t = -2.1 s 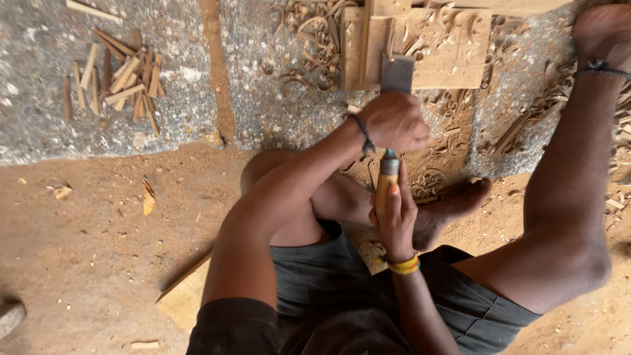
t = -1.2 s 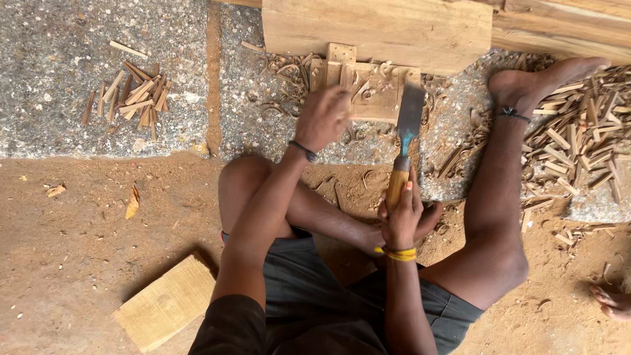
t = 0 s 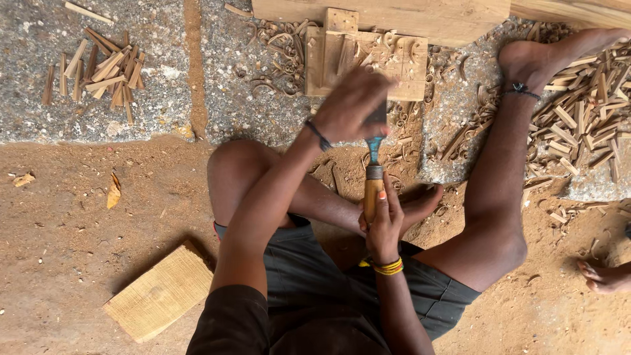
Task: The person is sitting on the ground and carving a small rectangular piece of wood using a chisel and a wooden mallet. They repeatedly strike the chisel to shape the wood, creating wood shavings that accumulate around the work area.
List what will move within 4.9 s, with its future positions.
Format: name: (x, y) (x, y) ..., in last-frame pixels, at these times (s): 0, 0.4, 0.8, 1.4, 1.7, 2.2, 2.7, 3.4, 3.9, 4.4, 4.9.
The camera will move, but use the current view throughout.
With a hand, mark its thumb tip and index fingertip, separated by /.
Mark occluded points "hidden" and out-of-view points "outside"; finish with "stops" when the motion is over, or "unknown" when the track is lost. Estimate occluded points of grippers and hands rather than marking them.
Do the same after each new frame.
wide chisel with wooden handle: (374, 153) (357, 154) (357, 152) (351, 143) (354, 134) (353, 134) (348, 137) (352, 127) (370, 133) (379, 148) (381, 145)
left hand: (393, 126)/(397, 82) (396, 151)/(372, 140) (394, 144)/(368, 136) (391, 133)/(368, 130) (397, 122)/(370, 120) (397, 122)/(369, 119) (391, 127)/(365, 123) (395, 114)/(376, 106) (348, 80)/(340, 60) (344, 89)/(343, 70) (348, 82)/(345, 66)
right hand: (384, 192)/(386, 170) (368, 190)/(368, 169) (366, 186)/(367, 166) (355, 175)/(362, 157) (357, 166)/(363, 148) (354, 165)/(361, 144) (353, 172)/(358, 151) (357, 161)/(355, 150) (388, 169)/(367, 166) (385, 180)/(388, 160) (386, 177)/(389, 158)

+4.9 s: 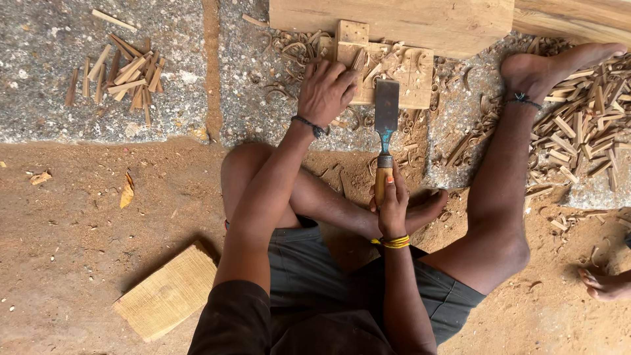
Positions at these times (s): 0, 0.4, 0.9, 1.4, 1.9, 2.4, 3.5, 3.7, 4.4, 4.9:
wide chisel with wooden handle: (385, 146) (383, 144) (382, 144) (383, 144) (382, 145) (383, 143) (370, 155) (366, 153) (363, 150) (356, 144)
left hand: (355, 87)/(352, 72) (355, 83)/(351, 69) (358, 82)/(348, 67) (356, 90)/(357, 56) (352, 89)/(359, 69) (345, 74)/(350, 47) (399, 162)/(388, 144) (395, 151)/(371, 147) (392, 138)/(368, 141) (389, 133)/(364, 135)
right hand: (391, 176)/(393, 159) (388, 174)/(391, 158) (386, 174)/(392, 158) (388, 174)/(392, 159) (387, 175)/(388, 162) (388, 173)/(385, 162) (381, 192)/(381, 169) (378, 188)/(377, 167) (380, 182)/(375, 161) (364, 174)/(368, 155)

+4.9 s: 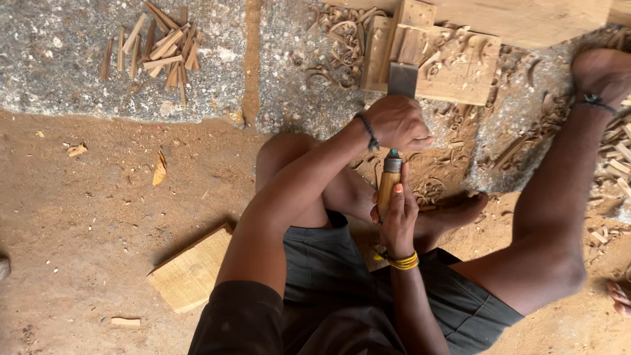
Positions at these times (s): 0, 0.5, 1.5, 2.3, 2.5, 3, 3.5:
wide chisel with wooden handle: (394, 148) (397, 130) (437, 168) (421, 164) (422, 168) (435, 164) (432, 157)
small wooden peg: (411, 47) (408, 52) (404, 59) (403, 53) (402, 48) (409, 52) (357, 42)
left hand: (432, 138)/(403, 136) (433, 120)/(404, 114) (387, 86)/(390, 61) (398, 79)/(398, 57) (402, 68)/(397, 59) (403, 70)/(387, 27) (339, 52)/(331, 50)
right hand: (401, 186)/(406, 162) (401, 164)/(406, 141) (437, 204)/(444, 181) (426, 200)/(430, 178) (428, 203)/(431, 181) (435, 199)/(443, 179) (430, 192)/(421, 185)

